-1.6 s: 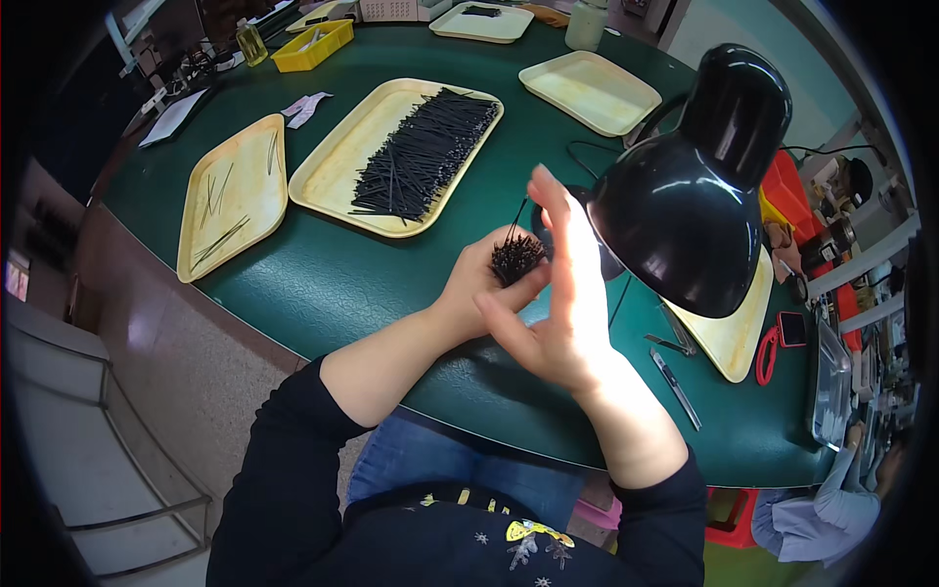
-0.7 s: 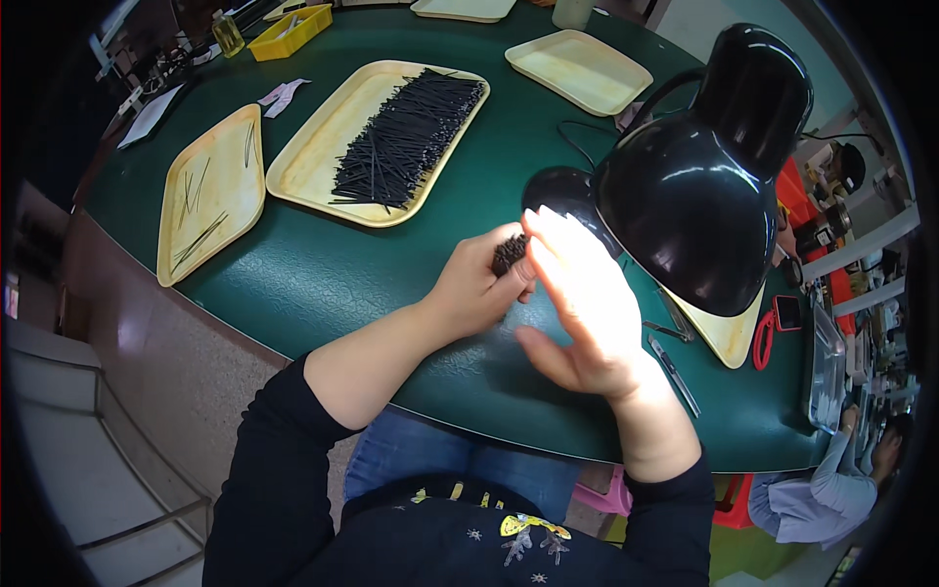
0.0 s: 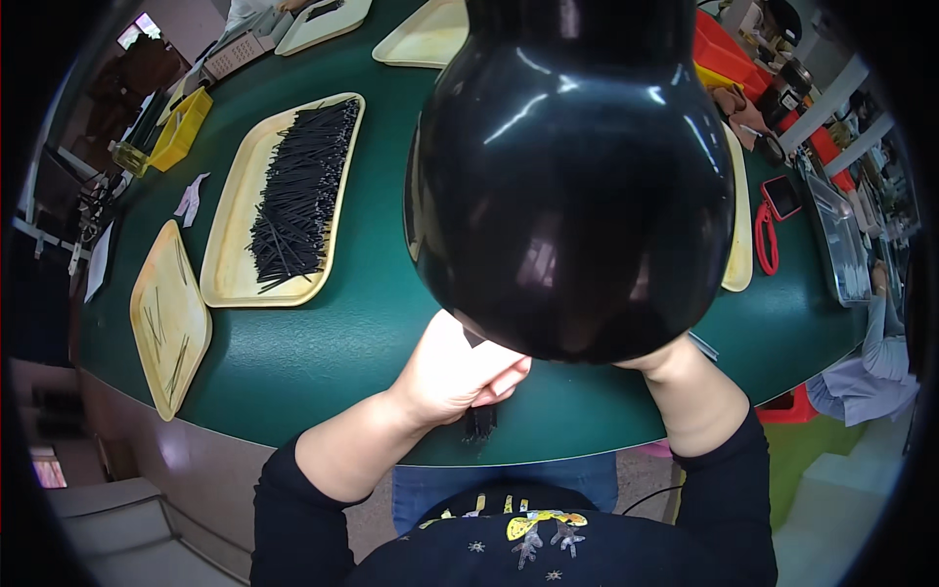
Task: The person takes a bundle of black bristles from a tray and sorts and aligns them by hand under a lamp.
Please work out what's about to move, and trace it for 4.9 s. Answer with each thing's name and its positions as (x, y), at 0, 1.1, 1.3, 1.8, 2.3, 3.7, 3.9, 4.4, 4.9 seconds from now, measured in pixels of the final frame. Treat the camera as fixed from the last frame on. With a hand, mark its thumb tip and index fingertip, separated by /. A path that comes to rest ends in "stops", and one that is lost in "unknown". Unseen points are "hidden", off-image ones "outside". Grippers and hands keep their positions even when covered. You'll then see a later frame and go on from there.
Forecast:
bundle of black bristles: (478, 384) (486, 417) (484, 420) (485, 422) (478, 423) (481, 430) stops
left hand: (526, 338)/(523, 357) (523, 420)/(530, 369) (533, 416)/(535, 358) (529, 404)/(532, 345) (510, 404)/(516, 367) (517, 397)/(517, 355) (508, 394)/(499, 364) (519, 408)/(499, 384) (526, 403)/(526, 345)
right hand: (550, 325)/(545, 226) (554, 381)/(539, 267) (555, 382)/(545, 265) (558, 371)/(558, 250) (561, 374)/(564, 255) (568, 351)/(581, 231) (567, 348)/(581, 231) (567, 333)/(586, 218) (568, 330)/(590, 218)

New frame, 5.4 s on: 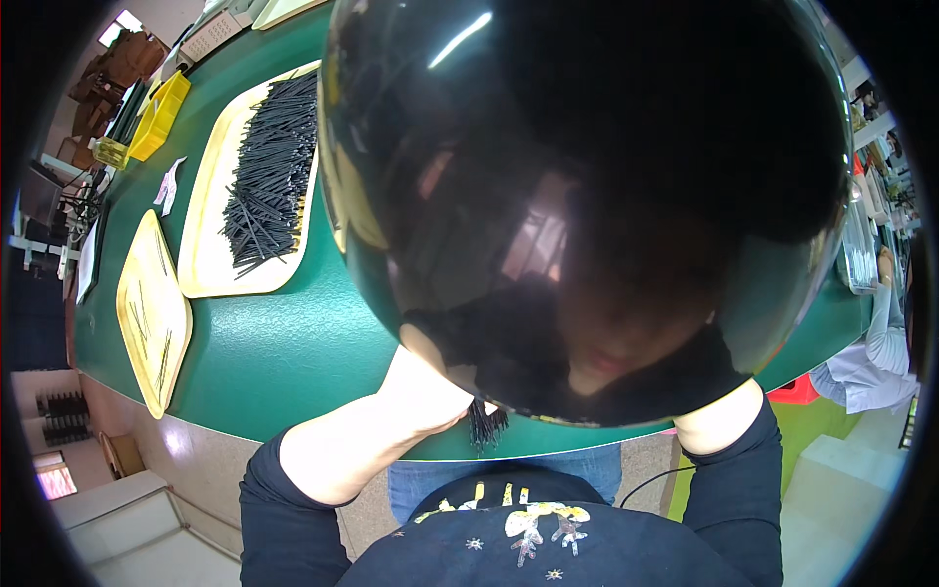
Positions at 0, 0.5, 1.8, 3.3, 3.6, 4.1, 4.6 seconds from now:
left hand: (525, 372)/(529, 310) (533, 323)/(548, 326) (512, 372)/(520, 324) (503, 389)/(519, 339) (513, 380)/(514, 384) (504, 369)/(508, 364) (517, 390)/(512, 388)
right hand: (571, 302)/(598, 175) (570, 297)/(599, 172) (573, 293)/(604, 178) (575, 288)/(611, 170) (584, 292)/(616, 175) stops

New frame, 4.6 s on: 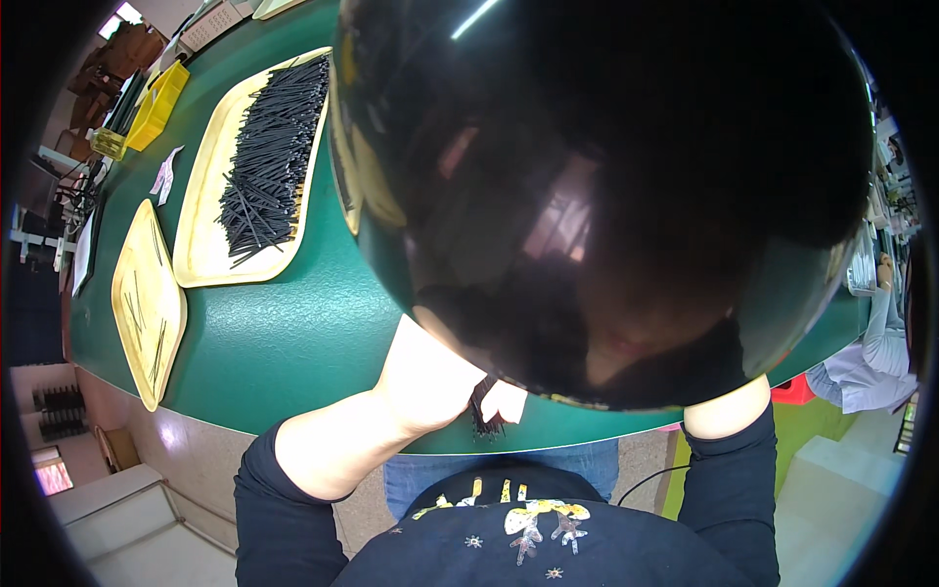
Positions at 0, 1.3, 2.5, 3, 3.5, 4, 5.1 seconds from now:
left hand: (518, 382)/(512, 380) (496, 367)/(485, 366) (513, 387)/(484, 372) (512, 363)/(498, 365) (501, 378)/(511, 373) (503, 358)/(526, 358) (468, 387)/(507, 376)
right hand: (592, 286)/(614, 175) (586, 285)/(601, 180) (584, 286)/(594, 191) (586, 289)/(590, 197) (582, 295)/(582, 204) (582, 343)/(568, 268) (551, 328)/(548, 260)

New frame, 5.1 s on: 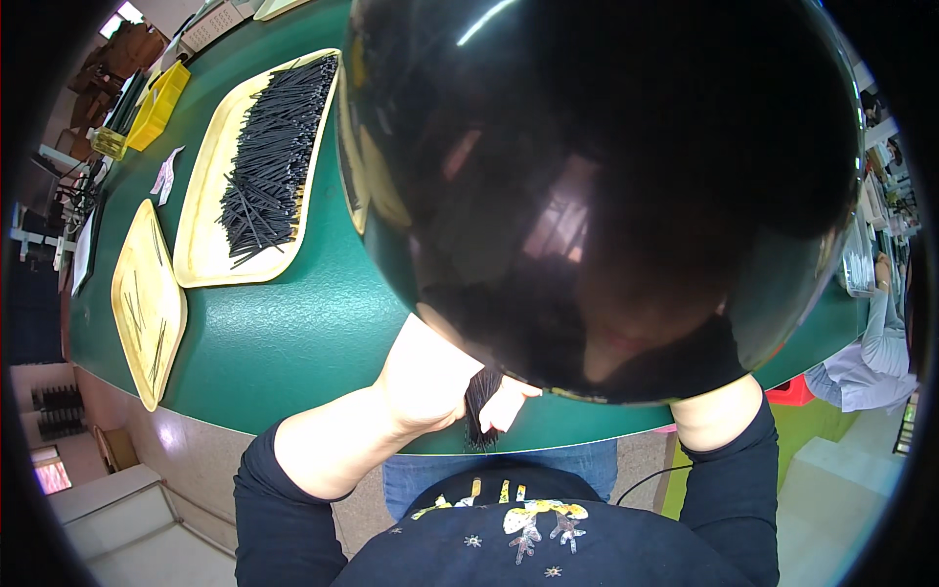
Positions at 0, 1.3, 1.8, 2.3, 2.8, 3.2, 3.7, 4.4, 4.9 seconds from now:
bundle of black bristles: (480, 396) (486, 418) (486, 395) (488, 397) (492, 398) (504, 402) (493, 428) (500, 397) (501, 399)
left hand: (468, 387)/(506, 376) (504, 342)/(518, 380) (502, 342)/(500, 401) (507, 343)/(530, 388) (515, 362)/(525, 385) (520, 365)/(528, 376) (552, 384)/(541, 395) (515, 342)/(529, 372) (517, 357)/(522, 384)

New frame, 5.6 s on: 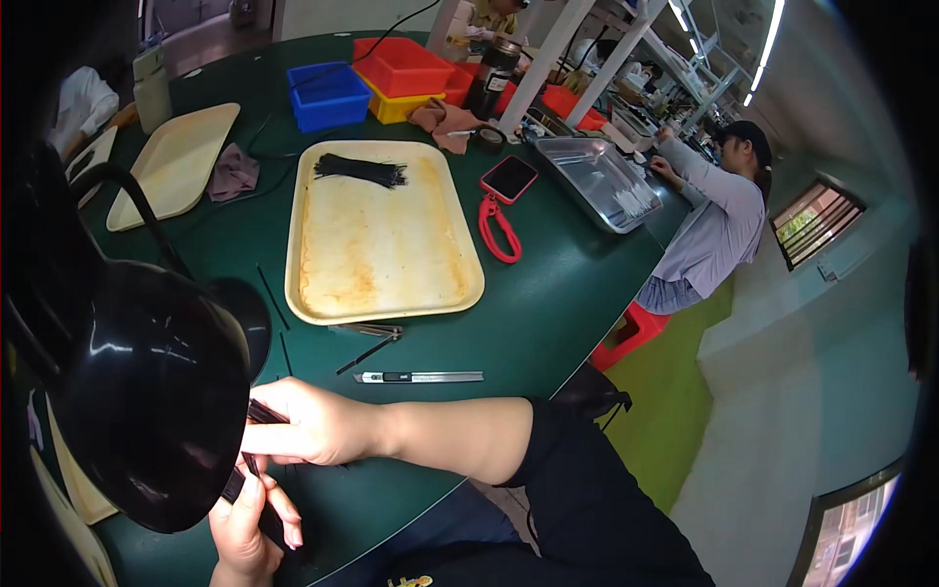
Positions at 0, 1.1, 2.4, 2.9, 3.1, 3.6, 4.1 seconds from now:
bundle of black bristles: (252, 484) (244, 477) (274, 537) (275, 535) (283, 533) (207, 489) (222, 485)
left hand: (245, 472)/(258, 471) (250, 464)/(260, 465) (259, 493)/(286, 487) (276, 484)/(301, 503) (292, 491)/(304, 502) (220, 462)/(189, 421) (269, 481)/(274, 494)
right hand: (235, 438)/(248, 452) (236, 432)/(255, 455) (253, 422)/(219, 388) (253, 409)/(215, 377) (261, 411)/(219, 381) (333, 286)/(298, 255) (294, 383)/(254, 346)

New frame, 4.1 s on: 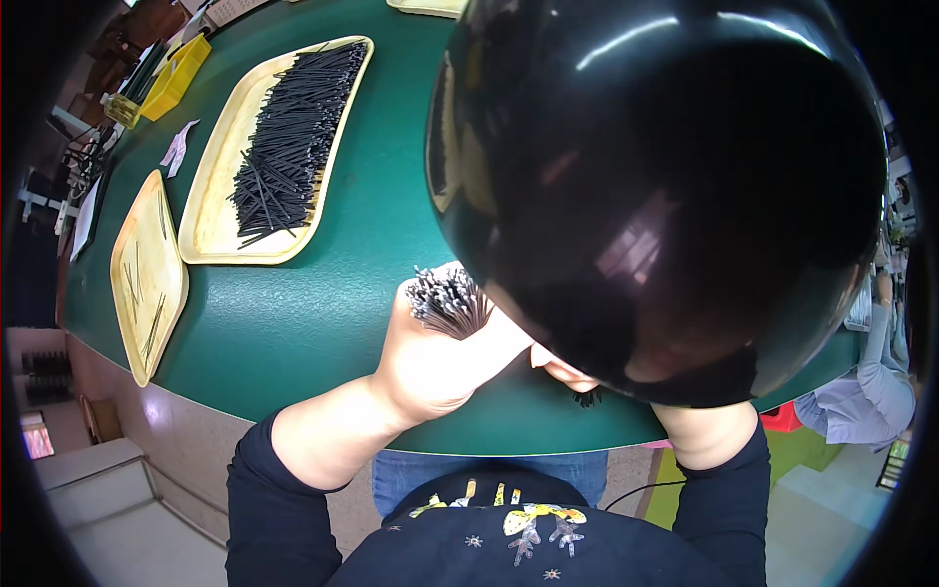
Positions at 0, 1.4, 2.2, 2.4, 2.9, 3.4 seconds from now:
bundle of black bristles: (452, 304) (454, 293) (484, 411) (485, 388) (493, 395) (498, 401)
left hand: (521, 332)/(516, 349) (480, 284)/(476, 292) (519, 343)/(501, 367) (536, 343)/(535, 363) (530, 356)/(537, 375) (521, 362)/(525, 379)
right hand: (629, 253)/(620, 189) (660, 223)/(653, 163) (619, 290)/(619, 209) (612, 292)/(611, 209) (606, 303)/(607, 217) (579, 341)/(572, 263)

